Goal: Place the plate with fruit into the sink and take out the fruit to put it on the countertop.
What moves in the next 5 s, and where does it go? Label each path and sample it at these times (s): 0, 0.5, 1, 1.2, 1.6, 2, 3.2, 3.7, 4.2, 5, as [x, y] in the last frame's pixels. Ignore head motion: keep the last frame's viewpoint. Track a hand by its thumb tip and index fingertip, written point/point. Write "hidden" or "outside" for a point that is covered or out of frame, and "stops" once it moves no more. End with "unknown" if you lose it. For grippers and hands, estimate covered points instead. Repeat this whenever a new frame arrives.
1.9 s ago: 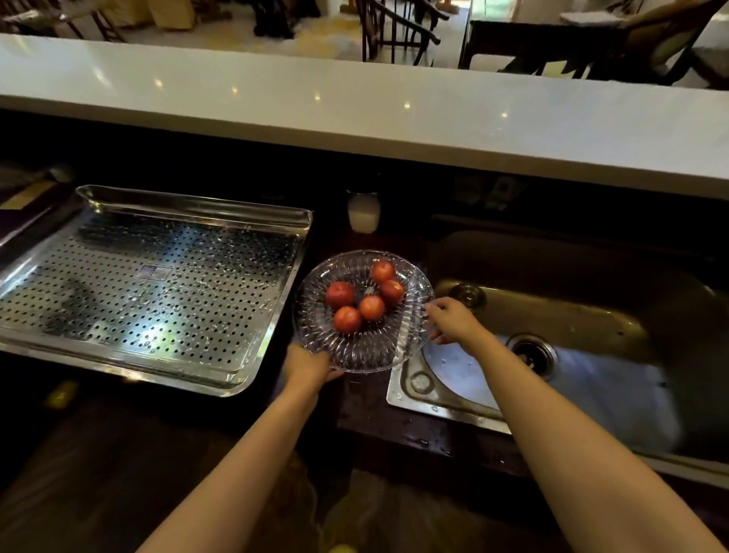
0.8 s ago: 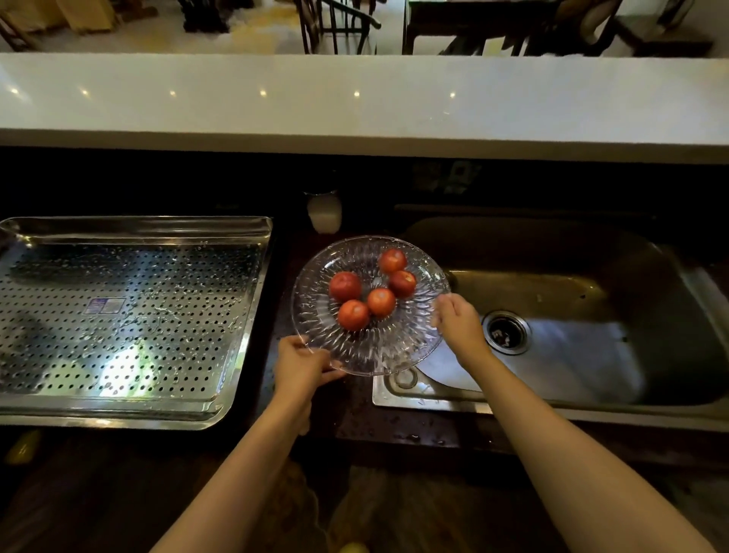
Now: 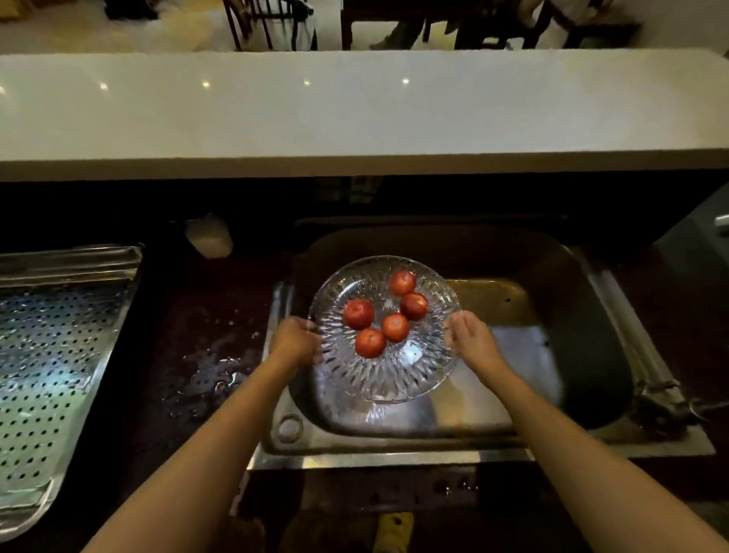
clear glass plate: [385, 328] [398, 357] [392, 361] stops
large red plum: [358, 314] [358, 314] [358, 314] [358, 314] [380, 325] [374, 326] [218, 347] [221, 350] [227, 354] [227, 354]
red plum: [370, 342] [370, 342] [370, 342] [370, 342] [370, 342] [370, 342] [370, 342] [370, 342] [370, 342] [384, 372]
red plum: [413, 306] [413, 306] [413, 306] [413, 306] [416, 317] [416, 312] [245, 316] [250, 318] stops
red plum: [402, 282] [402, 282] [402, 282] [402, 282] [402, 282] [402, 282] [402, 282] [402, 282] [403, 301] [404, 326]
left hand: [313, 344]/[320, 333] [354, 356]/[343, 359] [339, 371]/[333, 368] [346, 357]/[345, 328] [368, 365]/[375, 331] [371, 361]/[372, 333] [246, 359]/[218, 338] [246, 362]/[215, 338] [346, 365]/[335, 339] [384, 377]/[378, 363]
right hand: [455, 316]/[449, 330] [451, 346]/[453, 360] [440, 357]/[452, 368] [437, 349]/[442, 338] [414, 362]/[416, 340] [412, 351]/[415, 329] [254, 334]/[251, 305] [251, 336]/[251, 304] [336, 316]/[338, 290] [398, 339]/[408, 322]

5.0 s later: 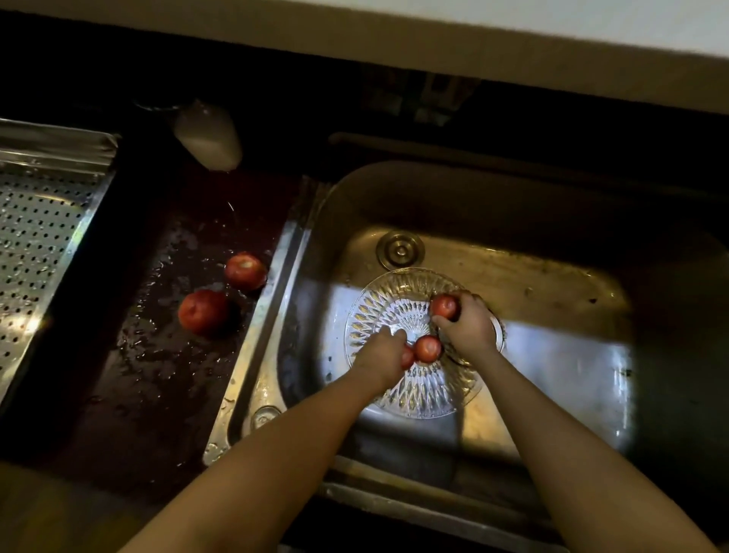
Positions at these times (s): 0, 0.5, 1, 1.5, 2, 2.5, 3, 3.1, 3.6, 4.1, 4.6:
red plum: [404, 356] [340, 349] [172, 387] [172, 387] [163, 389] stops
red plum: [427, 349] [427, 349] [427, 349] [427, 349] [427, 349] [428, 349] [424, 344] [420, 339] [354, 320] [181, 423] [169, 434]
red plum: [444, 307] [372, 293] [216, 356] [210, 358] stops
left hand: [403, 362]/[401, 341] [357, 373]/[342, 326] [193, 401]/[165, 363] [195, 399]/[163, 363] [293, 375]/[274, 326] [396, 358]/[394, 309] [392, 363]/[392, 310] [405, 356]/[392, 305] [359, 341]/[354, 294] [206, 426]/[176, 394] [191, 442]/[155, 412]
right hand: [432, 319]/[451, 299] [364, 317]/[370, 276] [204, 380]/[215, 329] [203, 380]/[217, 326] [346, 360]/[354, 325] [424, 367]/[438, 334] [414, 359]/[424, 329] [409, 354]/[419, 323] [350, 342]/[357, 297] [294, 447]/[311, 420] [288, 462]/[309, 432]

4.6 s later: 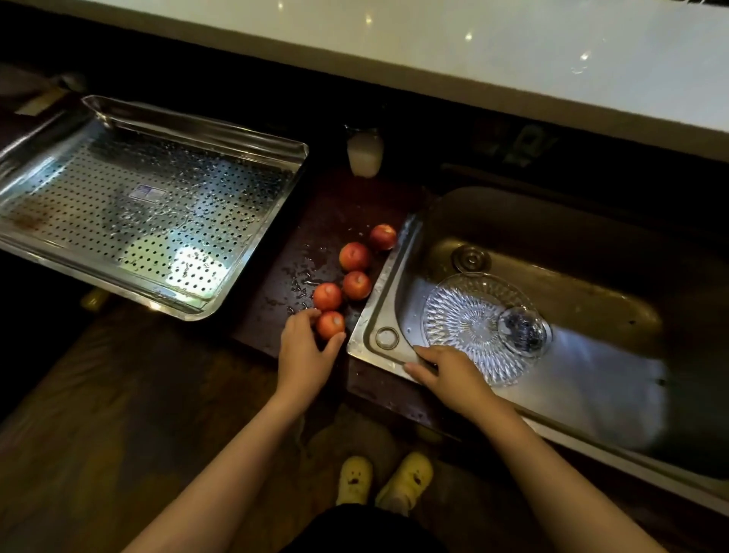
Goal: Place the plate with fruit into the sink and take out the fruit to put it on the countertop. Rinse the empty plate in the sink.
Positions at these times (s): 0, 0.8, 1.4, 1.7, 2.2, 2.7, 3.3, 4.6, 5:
clear glass plate: [478, 328] [478, 328] [482, 329] [480, 331] [549, 317] [630, 326] [667, 327] [703, 334] [727, 334]
left hand: [343, 334]/[320, 312] [455, 301]/[447, 280] [436, 301]/[422, 280] [432, 303]/[425, 294] [502, 274]/[504, 261] [570, 270]/[574, 249] [610, 290]/[607, 264] [635, 301]/[628, 272] [637, 293]/[639, 268]
right hand: [403, 361]/[413, 353] [432, 354]/[428, 357] [528, 354]/[546, 350] [529, 364]/[535, 364] [612, 367]/[609, 362] outside outside outside outside

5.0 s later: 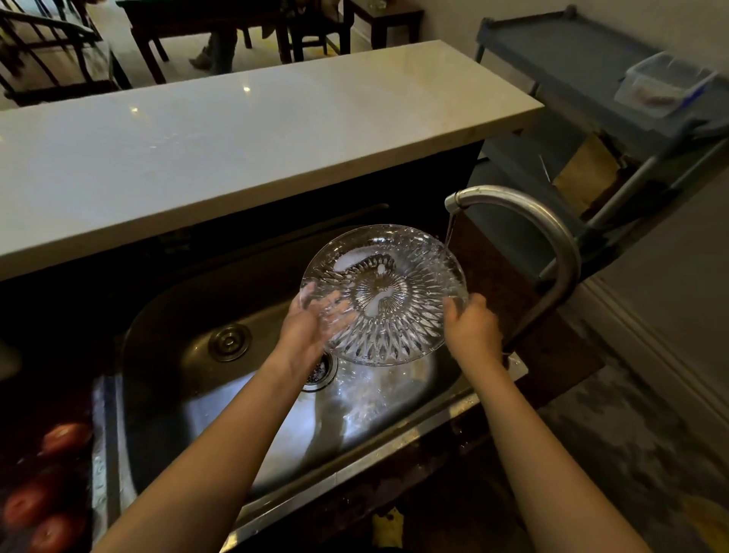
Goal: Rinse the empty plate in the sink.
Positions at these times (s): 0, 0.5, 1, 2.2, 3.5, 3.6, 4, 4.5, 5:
clear glass plate: [384, 294] [391, 282] [402, 293] [388, 291] [369, 294] [370, 293] [382, 302] [394, 288] [370, 279]
left hand: [321, 307]/[314, 283] [421, 302]/[412, 267] [393, 291]/[385, 262] [434, 270]/[434, 238] [306, 267]/[316, 256] [308, 261]/[320, 253] [327, 264]/[334, 254] [318, 256]/[334, 255] [293, 260]/[313, 256]
right hand: [448, 296]/[463, 300] [456, 281]/[439, 295] [473, 282]/[452, 299] [463, 283]/[436, 302] [399, 267]/[432, 241] [375, 270]/[398, 244] [355, 269]/[364, 242] [352, 298]/[359, 260] [377, 304]/[388, 270]

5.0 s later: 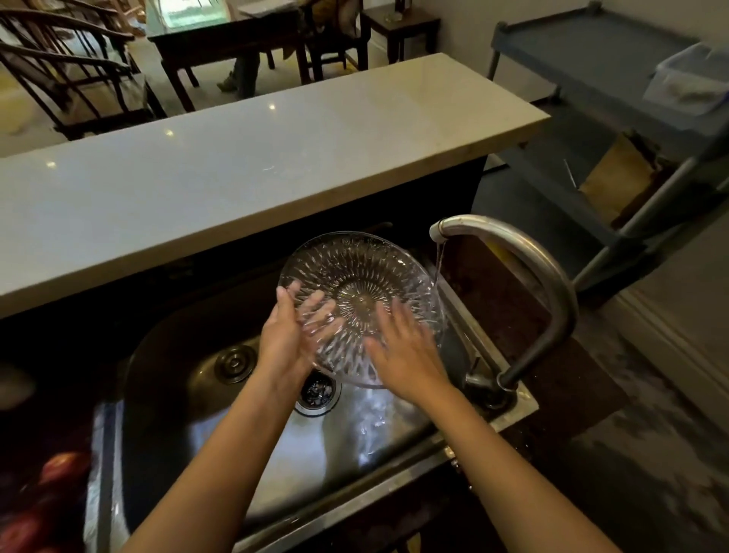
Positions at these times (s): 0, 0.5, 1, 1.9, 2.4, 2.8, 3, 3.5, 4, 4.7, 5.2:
clear glass plate: [361, 308] [340, 314] [355, 294] [392, 300] [385, 308] [335, 323] [326, 322] [295, 325] [277, 420] [265, 435] [265, 435]
left hand: [280, 290]/[303, 285] [263, 322]/[285, 311] [274, 301]/[296, 293] [443, 301]/[437, 263] [314, 300]/[326, 300] [270, 302]/[281, 287] [264, 304]/[277, 285] [227, 337]/[234, 310] [218, 438]/[211, 425] [198, 467]/[187, 441] outside
right hand: [368, 335]/[382, 298] [347, 292]/[368, 261] [374, 348]/[371, 315] [470, 269]/[454, 276] [466, 282]/[446, 288] [402, 322]/[389, 329] [384, 325]/[373, 335] [353, 317]/[341, 329] [337, 391]/[333, 396] [288, 403]/[294, 389] outside

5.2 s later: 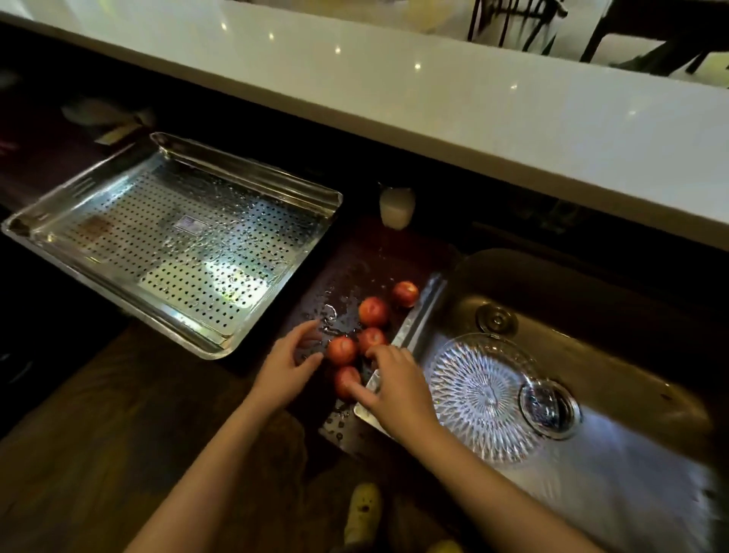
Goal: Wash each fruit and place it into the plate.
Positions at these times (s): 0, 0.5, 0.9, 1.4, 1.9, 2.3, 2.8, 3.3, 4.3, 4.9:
red plum: [346, 382] [350, 383] [380, 386] [550, 393] outside outside outside outside outside outside
left hand: [318, 358]/[318, 324] [332, 365]/[336, 330] [338, 365]/[338, 335] [540, 378]/[542, 371] outside outside outside outside outside outside
right hand: [344, 376]/[365, 351] [335, 394]/[353, 364] [367, 399]/[376, 371] [527, 413]/[549, 371] outside outside outside outside outside outside

